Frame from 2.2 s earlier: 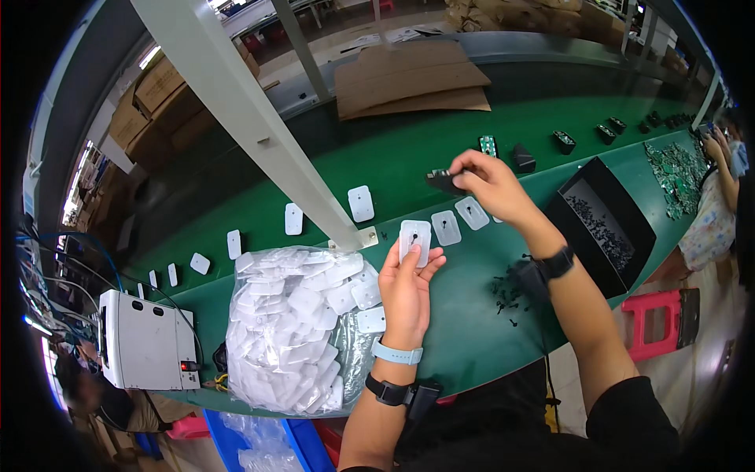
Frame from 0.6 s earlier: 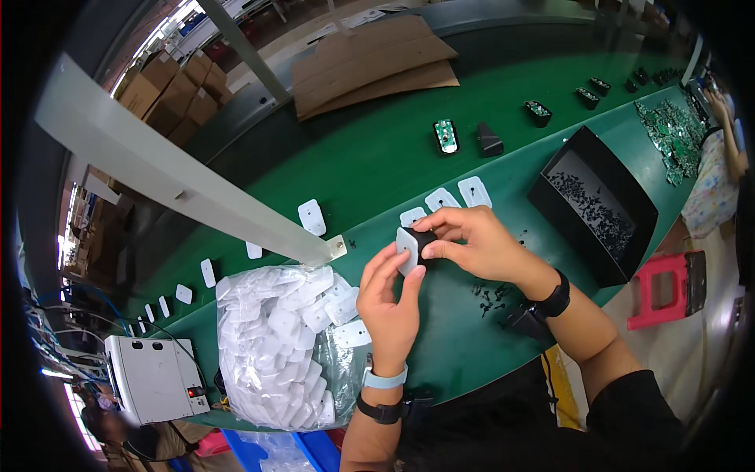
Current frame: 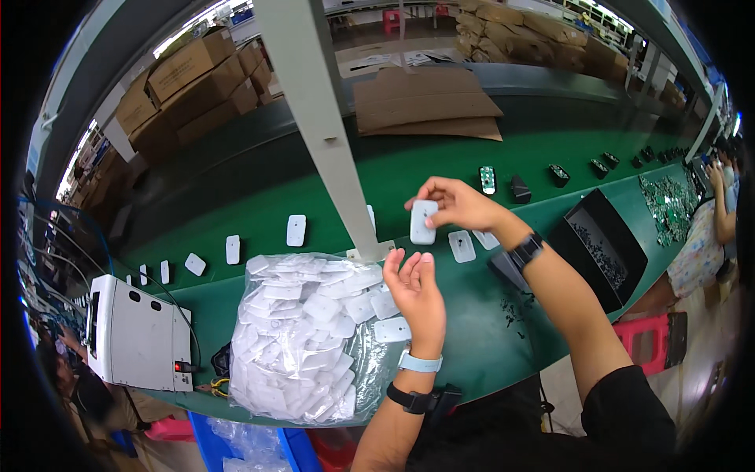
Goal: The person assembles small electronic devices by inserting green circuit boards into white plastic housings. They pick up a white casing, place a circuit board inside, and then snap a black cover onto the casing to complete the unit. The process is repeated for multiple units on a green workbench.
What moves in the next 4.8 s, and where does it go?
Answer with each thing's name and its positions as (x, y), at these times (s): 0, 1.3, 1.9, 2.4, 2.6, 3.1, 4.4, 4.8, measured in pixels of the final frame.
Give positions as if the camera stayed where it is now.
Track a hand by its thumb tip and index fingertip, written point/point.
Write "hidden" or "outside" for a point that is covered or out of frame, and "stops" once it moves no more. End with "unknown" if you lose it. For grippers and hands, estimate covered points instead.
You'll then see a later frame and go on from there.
white plastic cover: (423, 222) (443, 201) stops
white plastic cover: (385, 302) (385, 302) (385, 302) (386, 298) (384, 297) (457, 273) (466, 270) (458, 277)
left hand: (426, 257)/(406, 249) (436, 269)/(429, 262) (382, 337)/(380, 311) (381, 316)/(369, 288) (381, 313)/(369, 286) (441, 257)/(456, 263) (463, 279)/(465, 270) (456, 275)/(457, 275)
right hand: (428, 225)/(419, 204) (508, 213)/(507, 213) (534, 273)/(532, 271) (534, 274)/(532, 273) (510, 273)/(509, 276) (483, 272)/(486, 263) (479, 268)/(477, 257) (471, 278)/(466, 263)

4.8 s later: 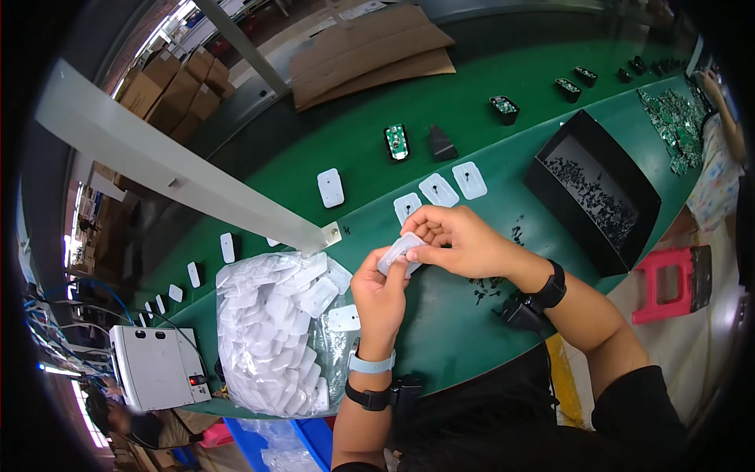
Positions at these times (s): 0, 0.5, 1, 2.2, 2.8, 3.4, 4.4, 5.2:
white plastic cover: (401, 255) (366, 236) (357, 236) (382, 231) (383, 236) (364, 235) (358, 236) (356, 248)
black housing with circuit board: (396, 143) (394, 142) (369, 149) (403, 222) (403, 230) (389, 246) (365, 268) (370, 277)
small black pin: hidden (363, 231) (351, 231) hidden hidden (363, 231) (356, 236) (355, 246)
left hand: (400, 252)/(405, 250) (360, 240)/(367, 237) (351, 240)/(360, 235) (387, 255)/(380, 231) (387, 259)/(377, 234) (350, 253)/(353, 232) (336, 259)/(345, 236) (343, 275)/(346, 234)
right hand: (414, 256)/(406, 238) (406, 130)/(408, 120) (353, 166)/(370, 145) (397, 234)/(395, 208) (402, 243)/(390, 213) (416, 259)/(403, 224) (399, 271)/(393, 249) (391, 277)/(388, 262)

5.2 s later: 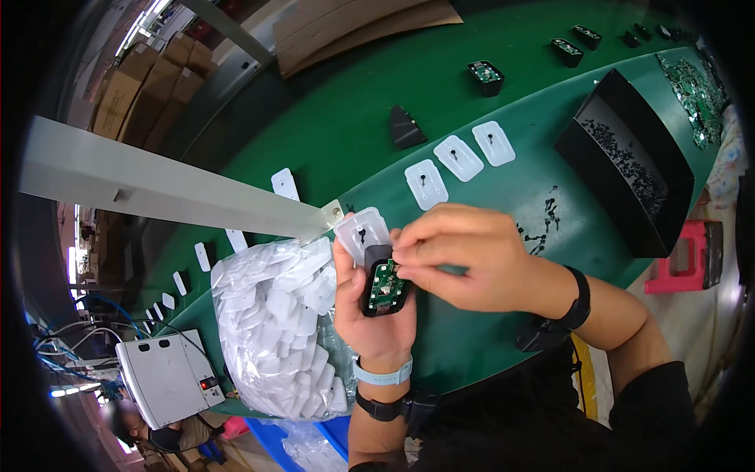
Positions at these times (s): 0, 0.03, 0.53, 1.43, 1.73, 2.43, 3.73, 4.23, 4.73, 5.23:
white plastic cover: (362, 235) (362, 235) (359, 249) (375, 236) (385, 233) (389, 233) (348, 260) (357, 240) (343, 229) (351, 224)
black housing with circuit board: (385, 283) (384, 285) (382, 297) (397, 296) (403, 297) (406, 293) (386, 303) (385, 293) (404, 237) (690, 218)
small black pin: (361, 235) (361, 235) (359, 250) (376, 239) (385, 237) (389, 237) (348, 262) (356, 239) hidden hidden
left hand: (350, 274)/(349, 219) (350, 276)/(348, 220) (360, 306)/(347, 228) (359, 254)/(374, 230) (368, 246)/(382, 233) (378, 243)/(388, 235) (329, 271)/(341, 252) (340, 254)/(358, 243) (335, 236)/(338, 228) (340, 229)/(346, 217)
right hand: (409, 273)/(405, 257) (407, 275)/(405, 260) (407, 304)/(408, 289) (407, 304)/(390, 269) (405, 300)/(394, 274) (404, 293)/(397, 271) (409, 307)/(412, 301) (399, 312)/(401, 281) (403, 248)/(395, 218) (694, 220)/(706, 199)

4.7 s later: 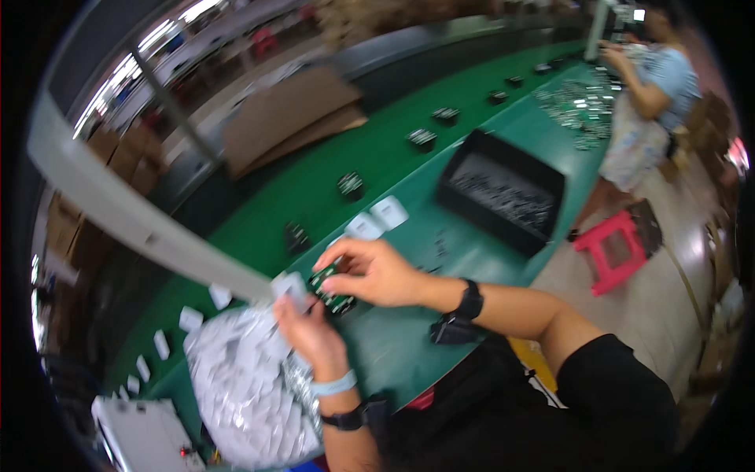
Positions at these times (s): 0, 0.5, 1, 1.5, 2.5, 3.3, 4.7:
white plastic cover: (290, 290) (297, 288) (297, 287) (289, 295) (275, 301) (307, 286) (345, 277)
black housing with circuit board: (334, 287) (555, 204) (557, 188) (556, 177) hidden hidden hidden
black housing with circuit board: (296, 237) (296, 237) (296, 237) (296, 237) (274, 246) (351, 274) (360, 267)
small black pin: hidden hidden hidden hidden (276, 299) (305, 282) hidden
left hand: (285, 295)/(287, 290) (288, 291)/(292, 283) (283, 290)/(288, 283) (283, 300)/(289, 293) (272, 309)/(274, 299) (295, 301)/(301, 281) (356, 301)/(342, 280)
right hand: (332, 290)/(323, 269) (558, 203)/(564, 183) (559, 181)/(560, 177) (572, 165)/(573, 165) (280, 254)/(284, 238) (366, 296)/(356, 255) (360, 284)/(351, 261)

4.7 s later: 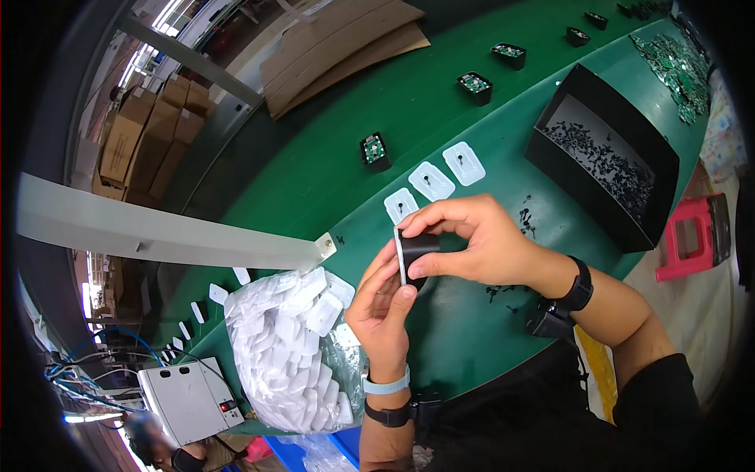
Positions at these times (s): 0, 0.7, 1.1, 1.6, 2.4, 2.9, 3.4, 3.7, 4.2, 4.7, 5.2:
white plastic cover: (400, 256) (405, 264) (400, 260) (422, 287) (343, 188) (321, 201) (288, 222) stops
black housing with circuit board: (419, 256) (423, 255) (405, 236) (409, 270) hidden hidden (309, 232) hidden hidden hidden hidden
white plastic cover: hidden hidden (347, 337) (347, 337) (347, 337) (347, 337) (347, 337) (352, 335) (359, 333) (348, 318) (405, 256)
left hand: (411, 287)/(396, 257) (422, 290)/(404, 268) (411, 280)/(392, 262) (403, 287)/(385, 259) (391, 263)/(351, 248) (388, 273)/(367, 263) (381, 274)/(365, 262) (379, 276)/(361, 265) (355, 345)/(345, 319) (347, 326)/(335, 311) (416, 271)/(406, 245)
right hand: (417, 272)/(408, 237) (423, 278)/(414, 246) (415, 283)/(411, 242) (428, 286)/(425, 258) (358, 183)/(342, 154) (323, 194)/(304, 174) (471, 211)/(474, 210) (501, 234)/(502, 234) (487, 258)/(485, 256) (455, 274)/(455, 268) (428, 251)/(430, 241)

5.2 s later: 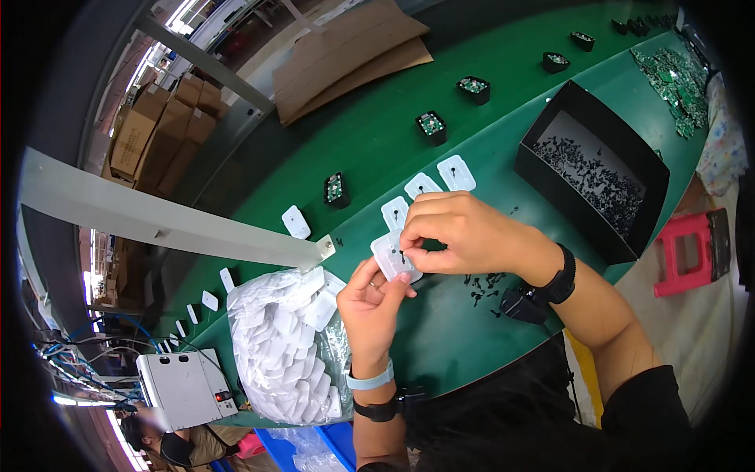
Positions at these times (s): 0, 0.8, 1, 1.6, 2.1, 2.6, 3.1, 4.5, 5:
white plastic cover: (395, 258) (395, 268) (393, 268) (374, 274) (332, 267) (361, 260) (373, 259) (331, 195) (312, 205)
black housing with circuit board: (336, 190) (336, 190) (336, 190) (336, 190) (324, 196) (395, 267) (390, 260) hidden hidden
small black pin: (401, 255) (397, 268) (392, 268) (378, 269) (332, 260) (361, 255) (372, 254) (330, 193) (310, 199)
left hand: (405, 273)/(398, 249) (396, 278)/(402, 262) (394, 275)/(400, 263) (372, 274)/(381, 273) (334, 267)/(338, 260) (341, 269)/(361, 251) (360, 273)/(363, 247) (383, 265)/(354, 254) (389, 270)/(371, 257)
right hand: (415, 254)/(417, 245) (409, 264)/(397, 255) (404, 262)/(395, 256) (383, 239)/(384, 227) (329, 208)/(320, 193) (413, 274)/(393, 220) (406, 268)/(389, 236) (337, 191)/(326, 179) (315, 169)/(305, 143)

